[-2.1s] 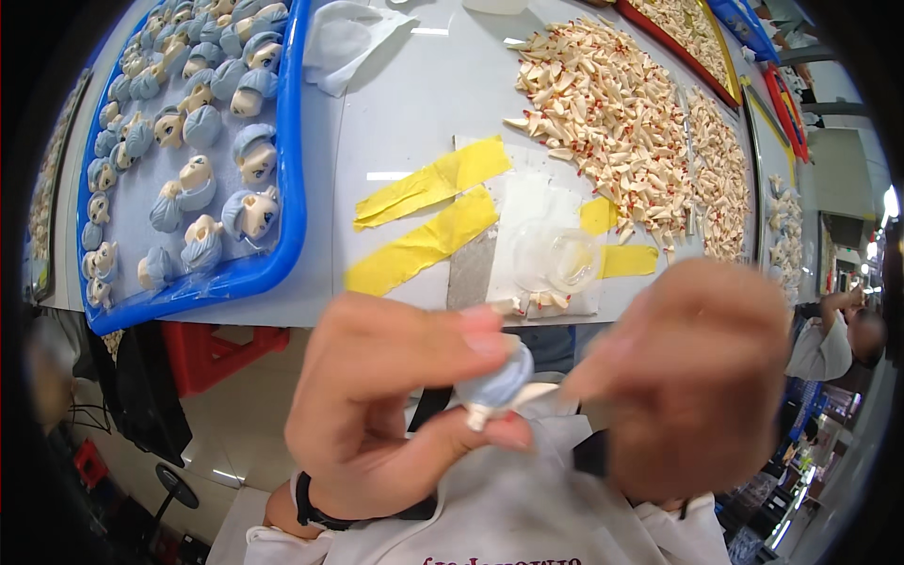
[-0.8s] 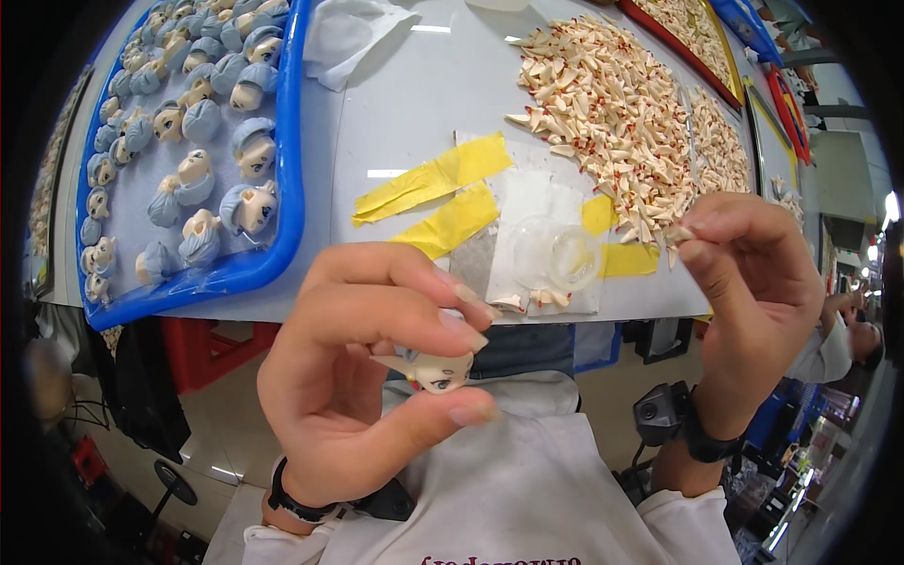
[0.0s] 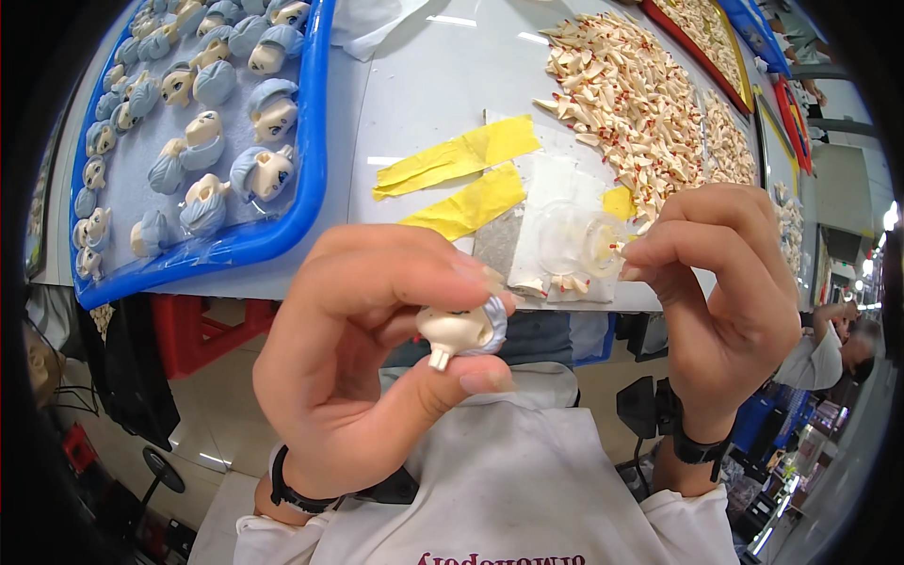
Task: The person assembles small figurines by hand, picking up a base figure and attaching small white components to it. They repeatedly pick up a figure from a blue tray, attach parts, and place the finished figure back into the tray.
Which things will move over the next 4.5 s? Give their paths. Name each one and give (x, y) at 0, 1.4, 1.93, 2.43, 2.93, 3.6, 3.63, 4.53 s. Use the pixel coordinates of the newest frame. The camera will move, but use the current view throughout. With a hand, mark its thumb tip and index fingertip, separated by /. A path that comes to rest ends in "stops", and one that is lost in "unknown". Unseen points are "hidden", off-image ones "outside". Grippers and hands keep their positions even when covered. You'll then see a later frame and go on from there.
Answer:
blue-haired figurine head: (460, 328) (562, 368) (577, 398) (777, 271) hidden hidden hidden hidden
translucent glue bottle: outside outside outside outside outside (758, 96) (762, 122) (739, 247)
small pointed figurine ear: (620, 249) (583, 367) (583, 404) hidden hidden hidden hidden hidden
left hand: (520, 395)/(448, 280) (590, 451)/(533, 310) (563, 470)/(447, 237) (82, 258)/(92, 202) (224, 186)/(180, 76) (192, 226)/(217, 161) (193, 228)/(216, 166) (286, 164)/(250, 69)
right hand: (649, 259)/(663, 248) (577, 379)/(611, 362) (574, 397)/(618, 327) (773, 278)/(778, 260) (692, 28)/outside (795, 79)/(718, 47) (817, 119)/(726, 83) (748, 259)/(744, 199)

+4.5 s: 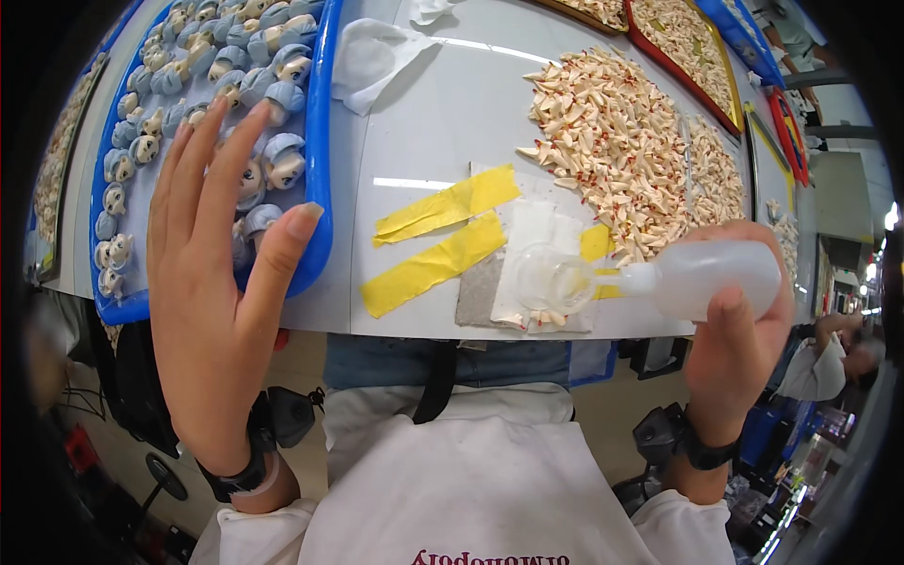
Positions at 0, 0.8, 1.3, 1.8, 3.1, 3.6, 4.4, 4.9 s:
blue-haired figurine head: (284, 160) (284, 160) (284, 160) (284, 160) (284, 160) (246, 168) (300, 372) (348, 353)
translucent glue bottle: (706, 280) (716, 305) (732, 226) (616, 2) (526, 17) (526, 17) (526, 17) hidden
small pointed figurine ear: hidden hidden hidden hidden hidden (706, 241) (749, 254) (725, 270)
left hand: (298, 215)/(261, 124) (282, 208)/(261, 124) (253, 199)/(249, 115) (260, 164)/(272, 87) (233, 187)/(232, 125) (212, 195)/(211, 158) (317, 446)/(263, 314) (333, 398)/(318, 280)
right hand: (711, 293)/(718, 230) (729, 325)/(737, 253) (728, 251)/(750, 187) (626, 20)/outside (743, 257)/(745, 222) (719, 249)/(722, 231) (750, 269)/(754, 255) (724, 273)/(734, 262)

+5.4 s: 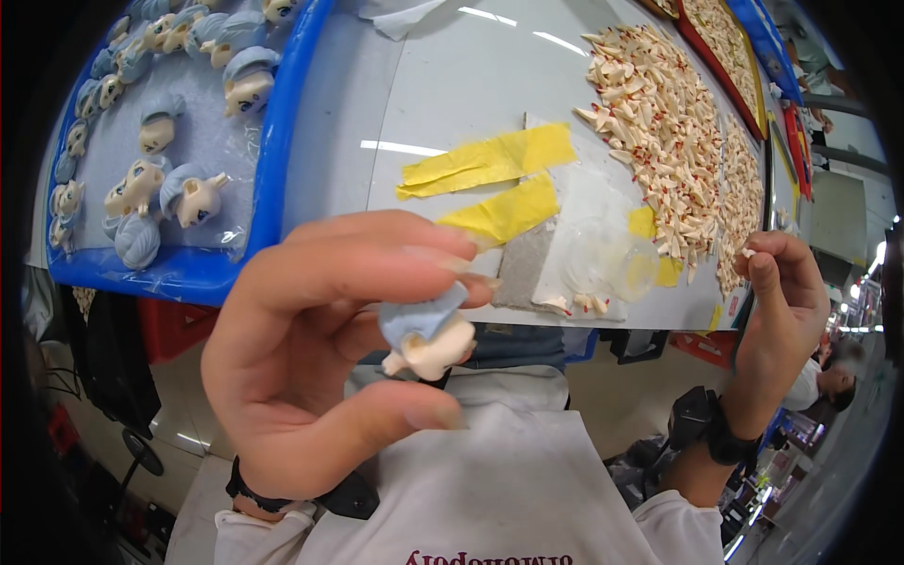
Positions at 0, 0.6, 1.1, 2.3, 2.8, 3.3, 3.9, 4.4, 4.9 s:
blue-haired figurine head: (427, 333) (433, 325) (459, 334) (554, 397) (383, 348) (389, 334) (386, 347) (448, 380) (467, 358)
small pointed figurine ear: (747, 253) (728, 254) (655, 275) (586, 406) (369, 368) (336, 355) hidden hidden hidden
small pointed figurine ear: hidden hidden hidden hidden hidden (737, 153) (772, 217) (761, 269) (743, 261)
left hand: (489, 423)/(406, 237) (470, 430)/(422, 269) (487, 423)/(446, 281) (549, 447)/(551, 356) (444, 424)/(363, 263) (455, 421)/(371, 260) (434, 449)/(357, 344) (506, 492)/(406, 319) (519, 455)/(439, 310)
right hand: (756, 252)/(760, 241) (733, 249)/(747, 238) (670, 272)/(702, 260) (612, 372)/(626, 402) (720, 175)/(716, 142) (747, 157)/(747, 155) (789, 223)/(788, 207) (779, 273)/(776, 259) (749, 271)/(763, 259)

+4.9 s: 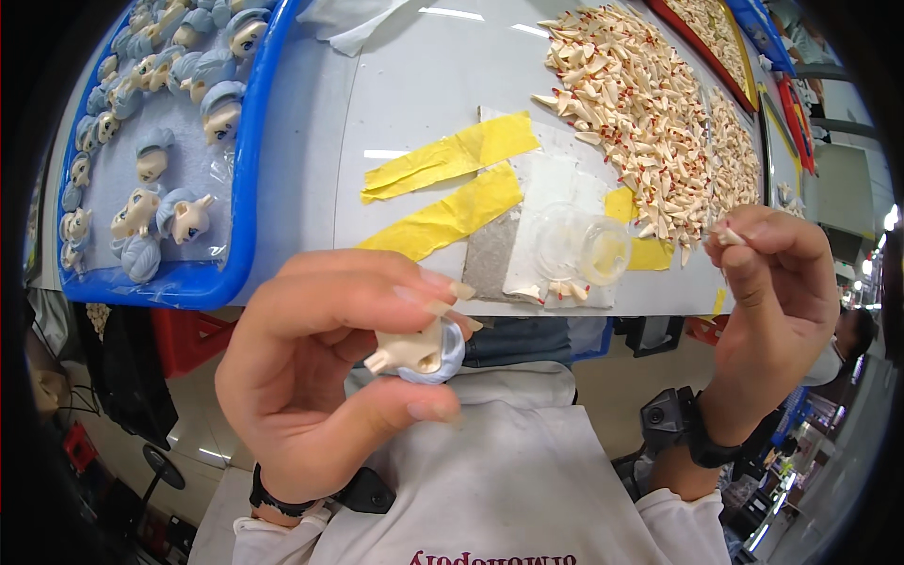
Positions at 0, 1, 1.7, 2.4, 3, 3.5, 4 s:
blue-haired figurine head: (421, 349) (509, 357) (543, 404) (784, 276) hidden hidden hidden
blue-haired figurine head: hidden hidden hidden hidden hidden (171, 144) (95, 231)
small pointed figurine ear: (727, 236) (601, 370) (589, 402) hidden hidden hidden hidden
small pointed figurine ear: hidden hidden hidden hidden (740, 200) (776, 206) (780, 239)
left hand: (471, 443)/(392, 304) (571, 463)/(492, 280) (566, 462)/(552, 340) (121, 208)/(110, 142) (172, 199)/(181, 119) (153, 172)/(165, 113) (108, 293)/(84, 169)
right hand: (735, 247)/(751, 233) (621, 379)/(653, 355) (614, 429)/(699, 321) (781, 283)/(788, 262) (755, 203)/(753, 198) (781, 212)/(782, 208) (783, 247)/(793, 236)

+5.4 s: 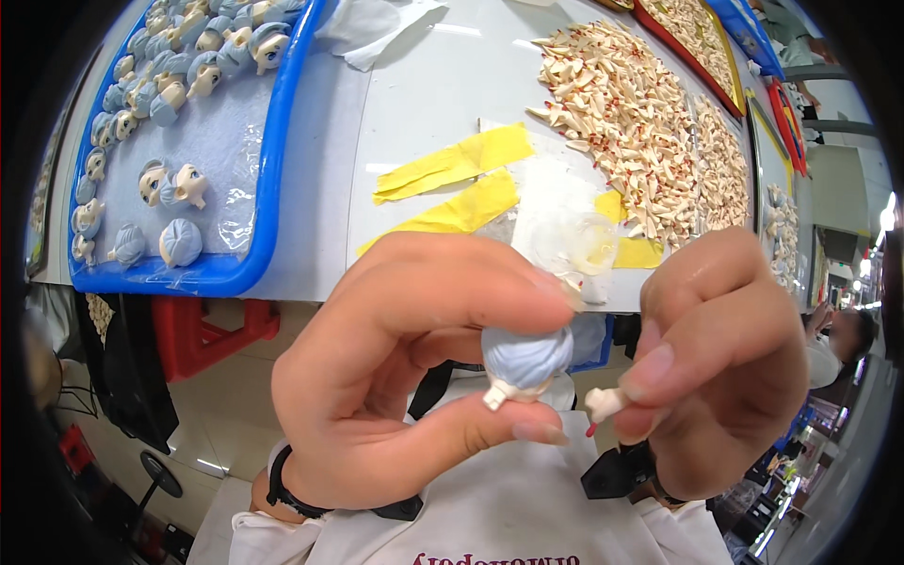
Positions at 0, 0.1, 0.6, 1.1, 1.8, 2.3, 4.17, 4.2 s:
blue-haired figurine head: (525, 356) (547, 369) (565, 382) (483, 317) (487, 321) (453, 308) (473, 330) (472, 333)
small pointed figurine ear: (603, 405) (583, 406) (606, 387) (502, 338) (502, 342) (461, 327) (449, 310) (447, 312)
small pointed figurine ear: hidden hidden hidden (653, 188) (742, 175) (762, 232) (615, 244) (614, 244)
left hand: (553, 461)/(526, 307) (562, 455)/(544, 320) (561, 416)/(568, 324) (537, 394)/(462, 260) (547, 399)/(453, 249) (512, 389)/(415, 230) (514, 388)/(453, 276) (509, 392)/(454, 281)
right hand: (595, 424)/(643, 377) (585, 412)/(633, 380) (629, 350)/(683, 325) (681, 198)/(674, 173) (764, 167)/(755, 160) (784, 233)/(781, 217) (640, 255)/(645, 243) (642, 255)/(644, 244)

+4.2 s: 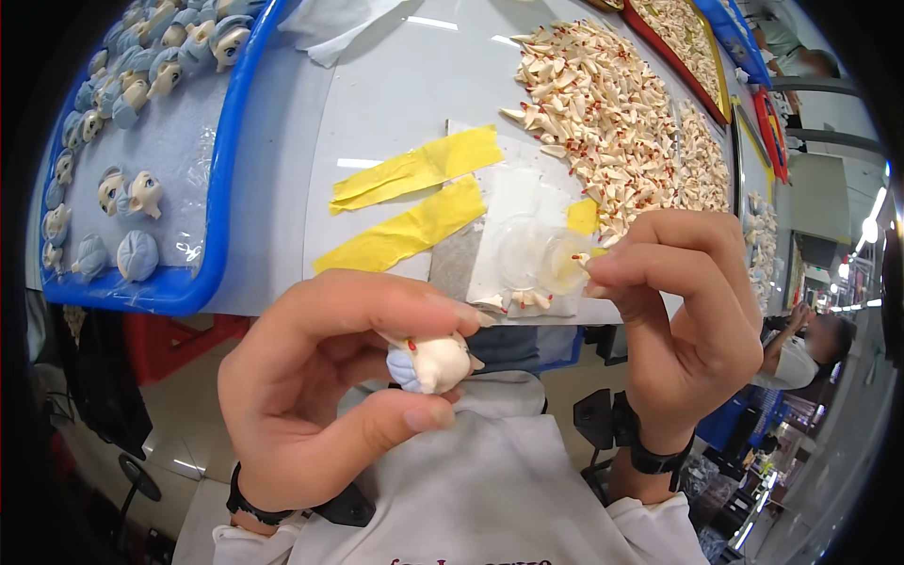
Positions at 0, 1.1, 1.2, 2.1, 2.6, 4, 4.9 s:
blue-haired figurine head: (429, 363) (492, 406) (488, 405) (752, 287) hidden hidden hidden
blue-haired figurine head: (143, 192) (143, 192) (143, 192) (143, 192) (143, 192) (407, 353) (478, 371)
small pointed figurine ear: (403, 340) (444, 417) (442, 415) hidden hidden hidden hidden
small pointed figurine ear: (588, 257) (527, 402) (522, 401) hidden hidden hidden hidden
small pointed figurine ear: hidden hidden hidden hidden (694, 208) (738, 259) (619, 355)
left hand: (470, 428)/(411, 303) (534, 493)/(446, 342) (524, 487)/(442, 343) (66, 242)/(57, 185) (108, 183)/(102, 148) (446, 481)/(370, 326) (550, 464)/(488, 321)
right hand: (616, 268)/(620, 260) (519, 414)/(558, 406) (515, 419)/(551, 406) (748, 293)/(753, 271) (711, 225)/(711, 203) (747, 261)/(753, 244) (633, 347)/(658, 335)

